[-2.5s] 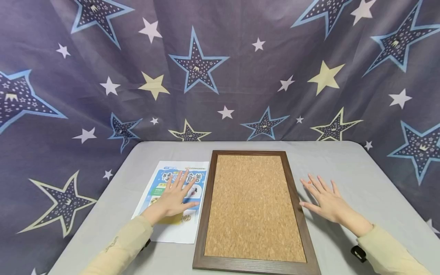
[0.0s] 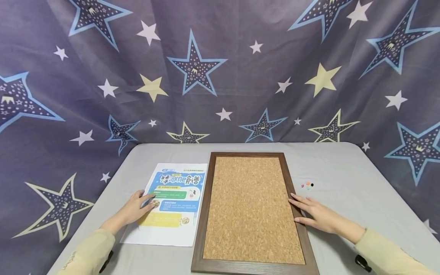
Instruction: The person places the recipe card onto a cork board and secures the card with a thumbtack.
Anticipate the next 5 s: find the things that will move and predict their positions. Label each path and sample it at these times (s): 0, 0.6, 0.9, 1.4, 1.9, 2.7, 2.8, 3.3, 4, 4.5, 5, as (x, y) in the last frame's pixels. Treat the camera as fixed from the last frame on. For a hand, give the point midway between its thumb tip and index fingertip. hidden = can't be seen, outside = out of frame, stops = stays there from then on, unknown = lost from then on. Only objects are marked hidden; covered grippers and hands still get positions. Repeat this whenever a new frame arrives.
colorful printed recipe sheet: (170, 202) (171, 201) (170, 201) (170, 200) (166, 192) (188, 192) (191, 192) (207, 194) (228, 194) (239, 196) (246, 200)
left hand: (151, 198) (149, 200) (146, 200) (138, 199) (137, 196) (157, 195) (159, 195) (174, 195) (193, 195) (203, 197) (210, 200)

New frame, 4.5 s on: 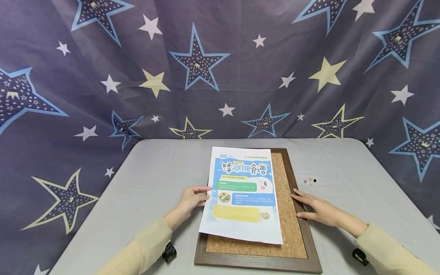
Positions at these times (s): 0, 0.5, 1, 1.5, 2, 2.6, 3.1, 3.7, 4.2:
colorful printed recipe sheet: (241, 192) (248, 196) (251, 199) stops
left hand: (206, 192) (213, 196) (216, 197) (217, 198) (219, 199) (220, 199) (217, 198) (217, 201) (218, 204)
right hand: (288, 204) (289, 204) (288, 204) (288, 204) (288, 204) (289, 204) (299, 189) (307, 183) (306, 184)

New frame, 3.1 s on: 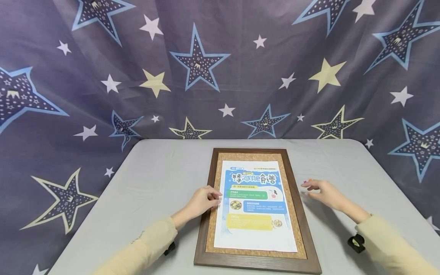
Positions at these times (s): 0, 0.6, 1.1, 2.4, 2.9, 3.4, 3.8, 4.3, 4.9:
light blue thumbtack: (311, 185) (311, 185) (310, 185) (301, 183) (283, 175) (270, 168) (258, 166) (238, 166) (227, 169)
right hand: (299, 190) (306, 184) (305, 185) (299, 180) (280, 173) (267, 167) (255, 165) (235, 165) (223, 166)

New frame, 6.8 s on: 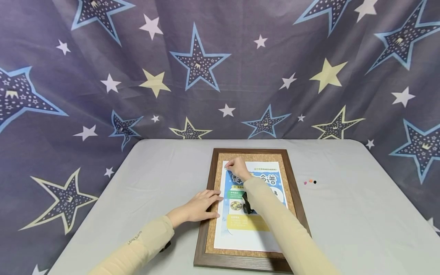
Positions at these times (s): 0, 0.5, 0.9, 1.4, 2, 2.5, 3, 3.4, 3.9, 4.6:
right hand: (222, 166) (222, 166) (226, 168) (233, 169) (245, 169) (258, 170) (277, 173) (290, 174) (302, 176) (309, 180)

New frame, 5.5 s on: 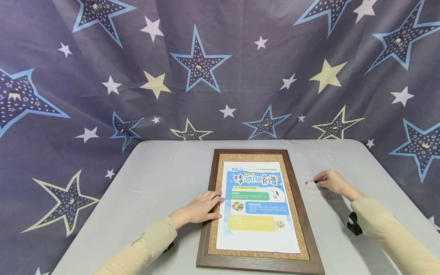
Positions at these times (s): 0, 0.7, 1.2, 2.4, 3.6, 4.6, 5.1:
black thumbtack: (316, 181) (316, 182) (316, 182) (307, 176) (285, 171) (279, 170) (278, 171)
right hand: (310, 182) (311, 182) (311, 182) (303, 175) (282, 169) (275, 169) (275, 169)

